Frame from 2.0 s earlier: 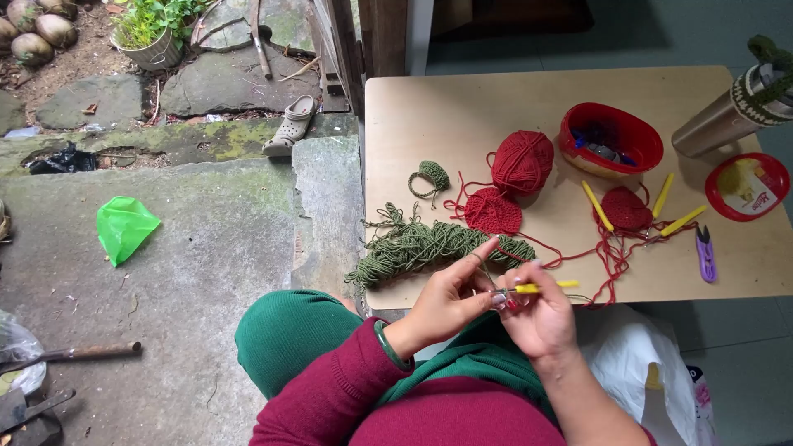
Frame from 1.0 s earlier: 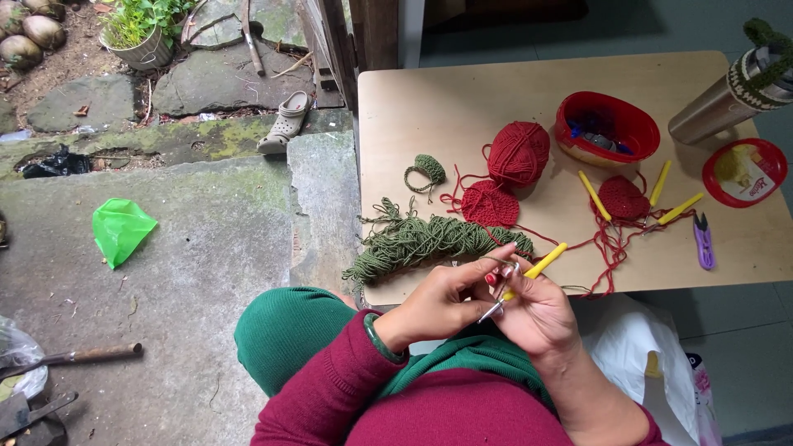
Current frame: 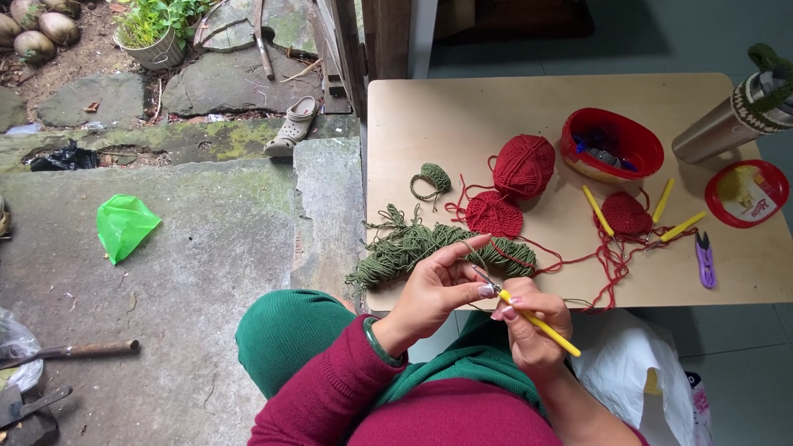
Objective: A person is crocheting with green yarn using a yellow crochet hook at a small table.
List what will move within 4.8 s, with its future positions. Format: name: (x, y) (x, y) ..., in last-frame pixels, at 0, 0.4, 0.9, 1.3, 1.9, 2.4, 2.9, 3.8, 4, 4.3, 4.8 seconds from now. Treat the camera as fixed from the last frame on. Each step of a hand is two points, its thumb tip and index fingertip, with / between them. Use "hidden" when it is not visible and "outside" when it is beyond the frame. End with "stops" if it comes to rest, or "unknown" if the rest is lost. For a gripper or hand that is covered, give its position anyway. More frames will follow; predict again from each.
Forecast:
yellow crochet hook: (528, 316) (527, 315) (541, 311) (539, 310) (546, 320) (558, 304) (525, 319) (543, 313) stops
green yarn strand with crochet stitches: (488, 281) (495, 276) (504, 276) (493, 273) (486, 280) (487, 285) (494, 278) (490, 281) stops
left hand: (487, 292)/(487, 238) (494, 284)/(469, 220) (497, 283)/(474, 215) (489, 277)/(466, 214) (479, 286)/(482, 229) (482, 288)/(491, 235) (492, 283)/(480, 224) (482, 288)/(490, 235) (469, 301)/(494, 238) (496, 299)/(493, 235) (495, 291)/(485, 232)
right hand: (509, 311)/(515, 305) (513, 303)/(521, 293) (525, 306)/(535, 301) (528, 307)/(533, 301) (529, 317)/(533, 315) (554, 301)/(551, 300) (507, 306)/(519, 302) (530, 312)/(543, 308) (533, 312)/(544, 309) (532, 313)/(543, 308) (528, 312)/(537, 308)

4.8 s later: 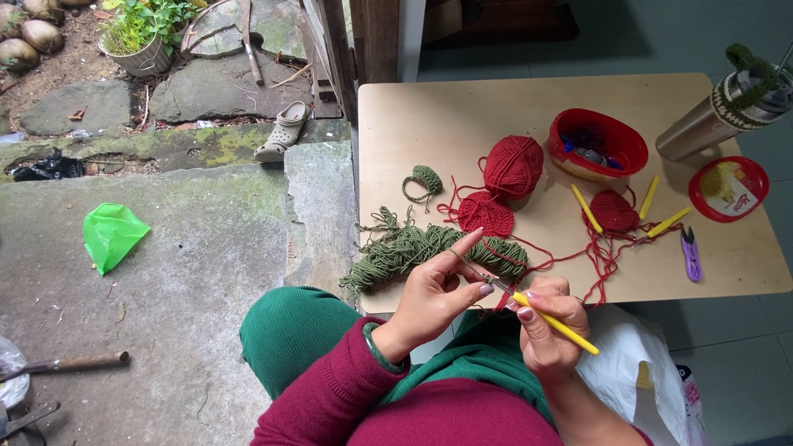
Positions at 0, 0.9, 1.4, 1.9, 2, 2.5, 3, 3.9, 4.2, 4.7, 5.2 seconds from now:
green yarn strand with crochet stitches: (488, 281) (483, 281) (478, 286) (476, 287) (477, 287) (486, 286) (499, 297) (487, 287) (487, 284) (496, 295) (481, 286)
left hand: (490, 289)/(479, 230) (481, 287)/(487, 249) (475, 286)/(491, 256) (469, 294)/(493, 262) (470, 292)/(492, 261) (487, 294)/(495, 249) (495, 307)/(506, 288) (488, 293)/(499, 268) (485, 291)/(480, 292) (489, 299)/(489, 240) (473, 290)/(481, 242)
right hand: (523, 308)/(532, 304) (533, 309)/(536, 300) (537, 305)/(535, 298) (531, 311)/(534, 308) (542, 304)/(539, 300) (507, 303)/(515, 299) (527, 312)/(537, 313) (517, 307)/(528, 304) (506, 308)/(519, 309) (515, 312)/(527, 317) (524, 309)/(533, 309)

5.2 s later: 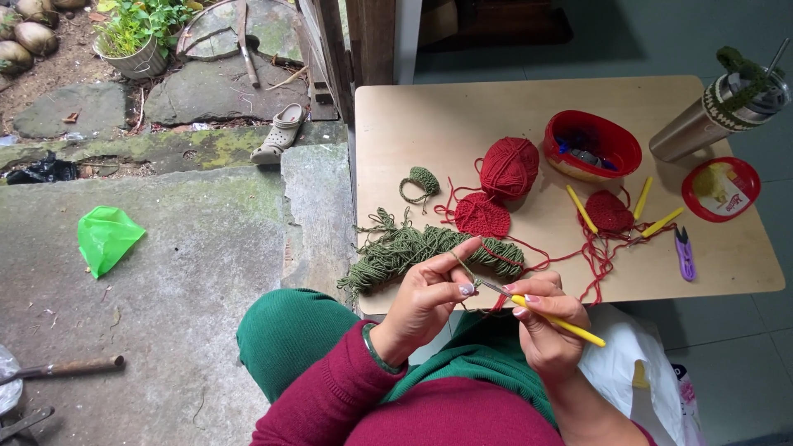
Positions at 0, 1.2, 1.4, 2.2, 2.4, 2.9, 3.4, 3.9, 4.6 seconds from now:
yellow crochet hook: (540, 313) (539, 316) (544, 317) (546, 299) (545, 300) (539, 321) (529, 330) (545, 317) (520, 336)
green yarn strand with crochet stitches: (477, 285) (481, 290) (476, 291) (475, 294) (480, 294) (494, 294) (494, 295) (477, 294) (491, 293)
left hand: (469, 289)/(477, 242) (476, 299)/(486, 247) (466, 296)/(485, 253) (478, 307)/(493, 261) (482, 297)/(482, 296) (486, 302)/(488, 245) (489, 304)/(490, 251) (467, 301)/(470, 298) (491, 303)/(488, 249)
right hand: (520, 308)/(528, 307) (519, 310)/(529, 309) (522, 311)/(534, 314) (534, 301)/(536, 293) (531, 302)/(533, 293) (517, 309)/(527, 316) (506, 310)/(513, 321) (524, 314)/(534, 313) (504, 316)/(499, 314)

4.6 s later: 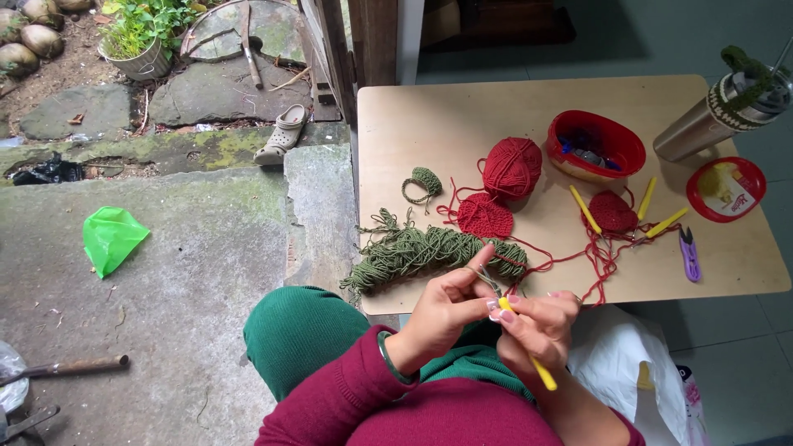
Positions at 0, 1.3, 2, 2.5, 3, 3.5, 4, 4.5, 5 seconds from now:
yellow crochet hook: (524, 337) (548, 295) (542, 316) (549, 307) (523, 329) (556, 308) (555, 293) (537, 311) (553, 327)
green yarn strand with crochet stitches: (494, 294) (479, 294) (486, 295) (479, 303) (491, 293) (480, 298) (482, 295) stops
left hand: (495, 304)/(492, 250) (486, 303)/(494, 267) (483, 307)/(483, 307) (465, 313)/(476, 310) (489, 300)/(494, 295) (465, 310)/(496, 270) (484, 311)/(499, 265) (488, 297)/(486, 297) (482, 301)/(489, 248)
right hand: (507, 317)/(503, 316) (538, 295)/(540, 290) (521, 310)/(525, 315) (539, 309)/(537, 304) (509, 306)/(500, 306) (540, 308)/(538, 307) (547, 295)/(545, 287) (516, 303)/(517, 300) (536, 318)/(536, 326)

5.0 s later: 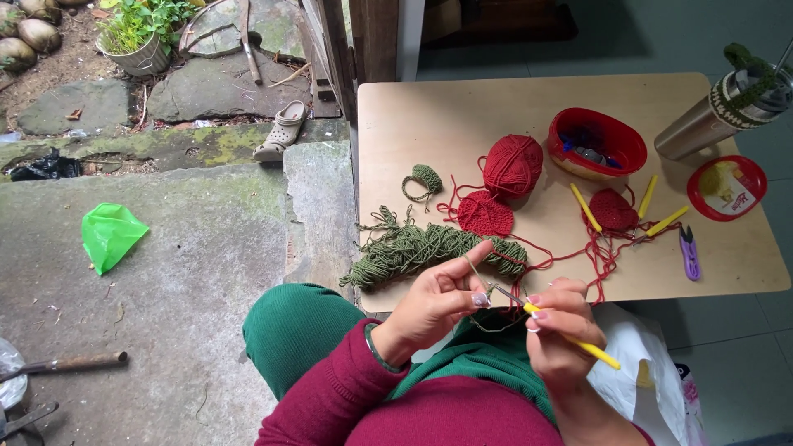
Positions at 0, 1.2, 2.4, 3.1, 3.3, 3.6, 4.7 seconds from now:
yellow crochet hook: (554, 325) (548, 323) (565, 308) (559, 299) (547, 316) (533, 321) (554, 303)
left hand: (482, 299)/(490, 245) (491, 307)/(506, 265) (481, 299)/(487, 298) (497, 301)/(492, 299) (500, 301)/(491, 297) (502, 300)/(507, 254) (470, 307)/(487, 297)
right hand: (536, 316)/(537, 324) (530, 319)/(529, 316) (552, 307)/(548, 300) (546, 297)/(554, 293) (521, 303)/(536, 304) (514, 307)/(527, 314) (542, 303)/(551, 300)

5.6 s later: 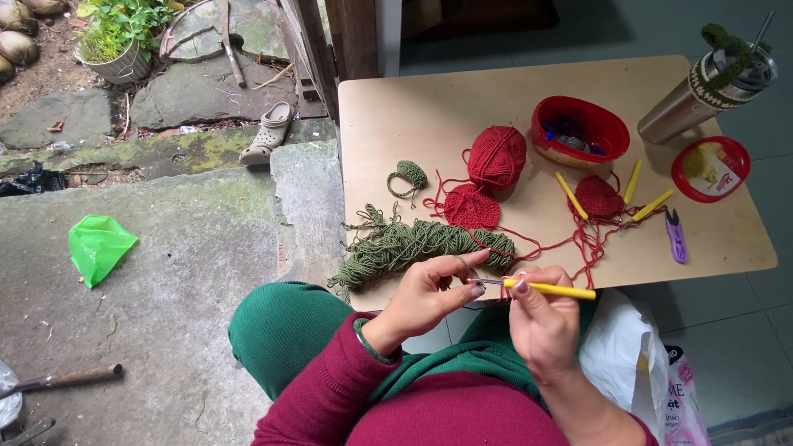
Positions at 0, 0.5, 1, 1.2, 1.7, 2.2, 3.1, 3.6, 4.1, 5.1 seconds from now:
yellow crochet hook: (534, 287) (526, 306) (547, 303) (547, 288) (539, 287) (530, 303) (542, 286) (533, 294) (531, 305) (541, 281)
left hand: (481, 290)/(487, 255) (483, 298)/(479, 296) (468, 300)/(469, 298) (465, 297)/(466, 297) (479, 290)/(473, 292) (482, 298)/(487, 289) (473, 297)/(485, 258) (479, 294)/(485, 254) (474, 296)/(482, 288) (473, 300)/(482, 266)
right hand: (520, 286)/(528, 283) (505, 302)/(520, 300) (527, 304)/(541, 299) (541, 289)/(545, 285) (524, 285)/(534, 283) (512, 299)/(525, 298) (535, 287)/(539, 284) (514, 293)/(530, 288) (511, 300)/(512, 302) (536, 278)/(533, 273)

